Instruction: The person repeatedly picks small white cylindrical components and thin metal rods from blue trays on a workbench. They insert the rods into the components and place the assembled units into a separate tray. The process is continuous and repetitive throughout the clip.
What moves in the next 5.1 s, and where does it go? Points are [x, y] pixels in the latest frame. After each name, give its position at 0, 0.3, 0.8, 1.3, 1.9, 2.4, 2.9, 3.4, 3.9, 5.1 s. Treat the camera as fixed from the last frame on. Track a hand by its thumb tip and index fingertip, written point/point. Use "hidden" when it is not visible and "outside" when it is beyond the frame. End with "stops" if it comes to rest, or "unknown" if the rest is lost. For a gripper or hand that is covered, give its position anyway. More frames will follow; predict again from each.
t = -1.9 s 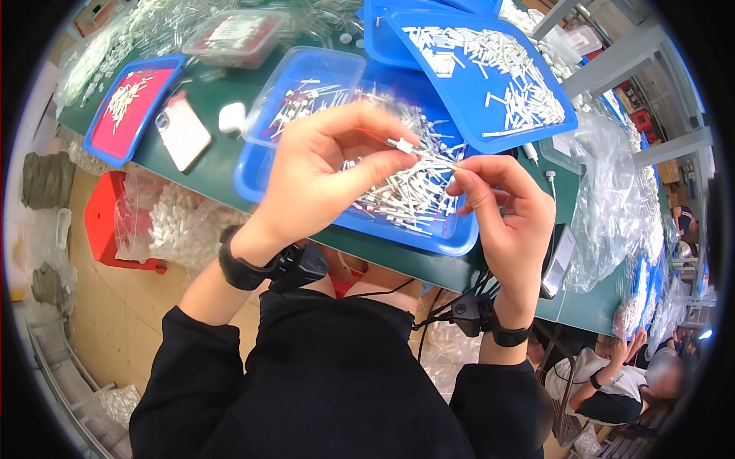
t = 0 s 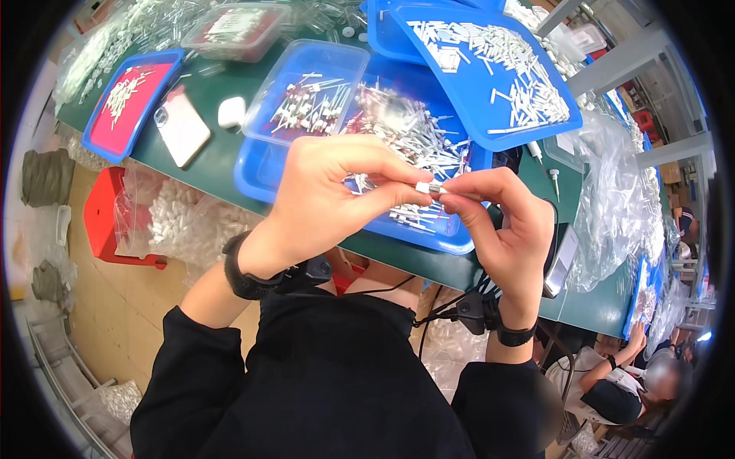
thin rod with white collar: [430, 188] [432, 194] [431, 182] [418, 200] hidden hidden hidden hidden hidden hidden
small white tube: [444, 192] [446, 195] [448, 184] [427, 201] hidden hidden hidden hidden hidden hidden
thin rod with white collar: hidden hidden hidden hidden hidden hidden [413, 98] [424, 156] [424, 177] hidden
small white tube: hidden hidden hidden hidden hidden hidden [472, 102] [455, 157] [436, 178] hidden
left hand: [411, 192]/[424, 176] [412, 194]/[427, 180] [408, 190]/[428, 173] [392, 202]/[410, 191] [321, 94]/[319, 77] [318, 73]/[317, 71] [374, 110]/[376, 94] [411, 159]/[429, 145] [410, 174]/[423, 160] [313, 85]/[311, 85]
right hand: [449, 197]/[454, 186] [446, 198]/[451, 192] [453, 191]/[452, 177] [430, 204]/[425, 191] [499, 95]/[501, 85] [486, 98]/[485, 88] [477, 115]/[478, 83] [462, 161]/[469, 146] [446, 183]/[451, 169] [503, 112]/[507, 108]

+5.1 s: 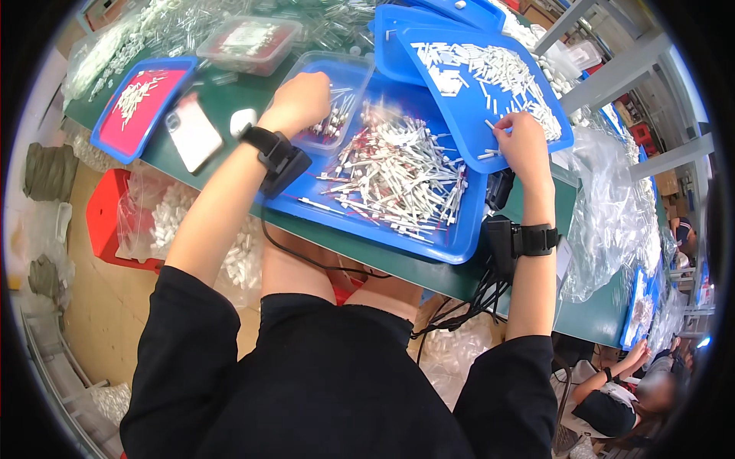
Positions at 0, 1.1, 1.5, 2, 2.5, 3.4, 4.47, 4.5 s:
thin rod with white collar: hidden [451, 158] [429, 169] [430, 173] [426, 183] hidden hidden hidden
small white tube: [490, 125] [477, 162] [444, 172] [447, 174] [438, 186] hidden hidden hidden
left hand: [321, 102]/[319, 101] [412, 154]/[434, 147] [418, 164]/[437, 151] [410, 177]/[414, 162] [409, 182]/[411, 172] [323, 94]/[328, 82] [383, 123]/[395, 111] [390, 133]/[403, 121]
right hand: [499, 131]/[503, 126] [485, 169]/[474, 154] [450, 176]/[449, 167] [460, 182]/[460, 175] [448, 192]/[451, 185] [507, 138]/[516, 142] [482, 160]/[476, 143] [478, 164]/[472, 147]

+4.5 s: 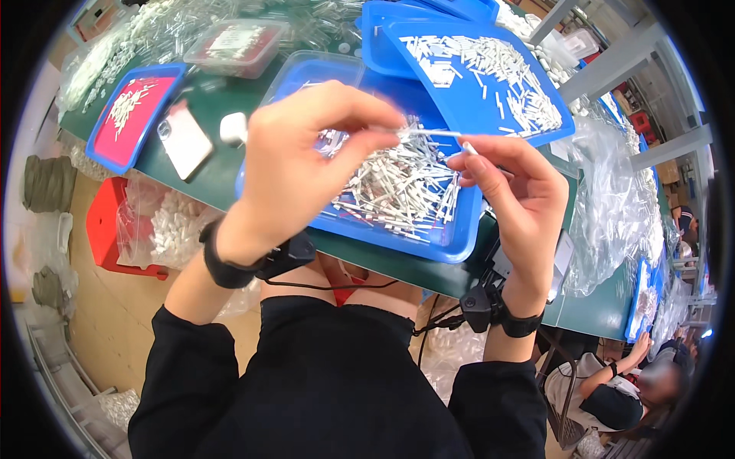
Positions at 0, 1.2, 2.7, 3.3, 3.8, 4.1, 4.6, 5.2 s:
thin rod with white collar: [423, 132] [421, 183] hidden hidden hidden hidden hidden hidden
small white tube: [470, 148] [438, 187] hidden hidden hidden hidden hidden hidden
thin rod with white collar: hidden hidden hidden [337, 42] [432, 144] [433, 155] [434, 196] [433, 195]
small white tube: hidden hidden hidden [497, 98] [484, 144] [478, 167] [448, 201] [450, 202]
left hand: [375, 132]/[388, 118] [401, 180]/[416, 168] [320, 98]/[319, 90] [321, 58]/[318, 51] [380, 149]/[394, 133] [383, 154]/[397, 140] [406, 188]/[420, 177] [406, 190]/[414, 186]
right hand: [471, 160]/[464, 142] [450, 191]/[451, 182] [504, 132]/[501, 125] [502, 116]/[503, 92] [483, 154]/[481, 133] [475, 176]/[480, 157] [450, 205]/[460, 194] [452, 210]/[462, 198]

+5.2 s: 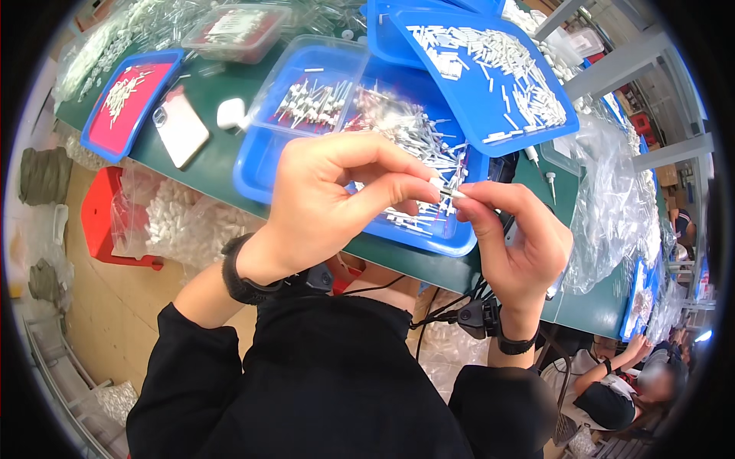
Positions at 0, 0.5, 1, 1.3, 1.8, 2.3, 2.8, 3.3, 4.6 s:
thin rod with white collar: [441, 187] [440, 198] [430, 195] [425, 167] hidden hidden hidden hidden hidden
small white tube: [458, 195] [458, 200] [452, 204] [435, 175] hidden hidden hidden hidden hidden
thin rod with white collar: hidden hidden hidden hidden hidden [330, 65] [382, 84] [405, 126] [431, 158]
small white tube: hidden hidden hidden hidden hidden [504, 95] [502, 85] [445, 167] [454, 170]
left hand: [414, 181]/[422, 177] [415, 191]/[420, 181] [404, 187]/[409, 182] [400, 161]/[406, 158] [313, 108]/[308, 100] [329, 81]/[312, 75] [344, 98]/[353, 88] [372, 95]/[398, 91] [421, 166]/[426, 131]
right hand: [459, 203]/[471, 191] [456, 208]/[464, 198] [436, 206]/[450, 192] [434, 183]/[443, 160] [495, 114]/[498, 108] [502, 103]/[509, 102] [513, 100]/[505, 85] [447, 184]/[446, 163] [456, 181]/[458, 172]

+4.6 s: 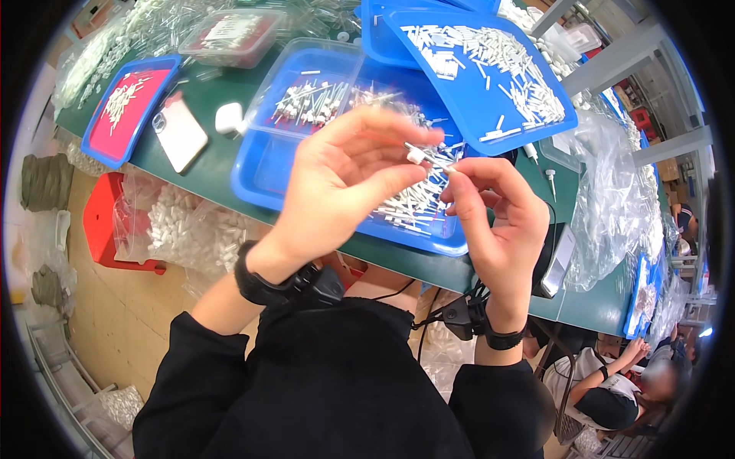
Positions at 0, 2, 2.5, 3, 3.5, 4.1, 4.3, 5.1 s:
thin rod with white collar: hidden hidden [330, 50] [379, 143] [373, 138] [382, 129] [408, 140] [403, 152]
left hand: [415, 166]/[419, 130] [311, 86]/[312, 83] [331, 51]/[331, 32] [366, 127]/[370, 106] [371, 126]/[373, 113] [375, 126]/[372, 120] [403, 137]/[390, 132] [406, 157]/[390, 141]
right hand: [452, 180]/[453, 170] [408, 382]/[409, 372] [418, 337]/[423, 329] [486, 142]/[482, 126] [486, 117]/[490, 111] [480, 135]/[479, 107] [463, 183]/[462, 164] [477, 190]/[475, 167]

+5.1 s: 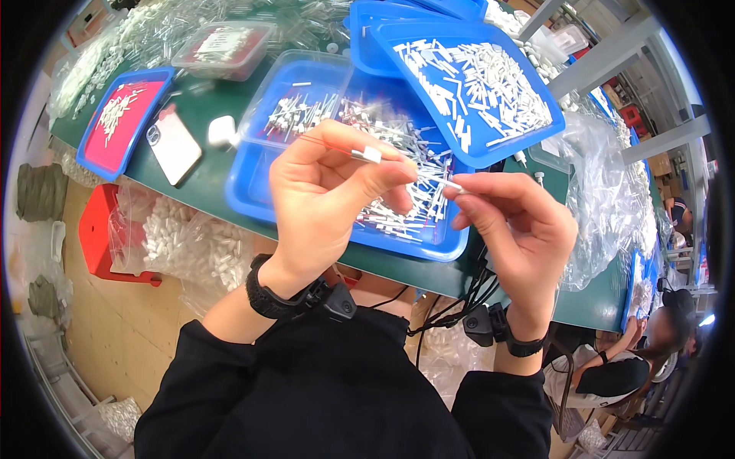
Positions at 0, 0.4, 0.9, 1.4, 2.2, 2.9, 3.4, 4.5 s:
thin rod with white collar: [393, 164] [401, 192] [414, 192] [406, 205] hidden hidden hidden hidden
small white tube: [454, 186] [451, 198] [439, 194] [416, 208] hidden hidden hidden hidden
thin rod with white collar: hidden hidden hidden hidden hidden hidden [338, 91] [389, 162]
left hand: [395, 169]/[380, 155] [397, 194]/[385, 176] [393, 198]/[408, 181] [397, 208]/[403, 190] [353, 133]/[352, 112] [299, 96]/[299, 96] [315, 87]/[330, 82] [361, 159]/[350, 143]
right hand: [465, 198]/[463, 176] [455, 211]/[448, 189] [451, 199]/[451, 187] [422, 213]/[425, 198] [496, 160]/[507, 145] [460, 115]/[470, 115] [467, 109]/[479, 105] [439, 198]/[437, 178]

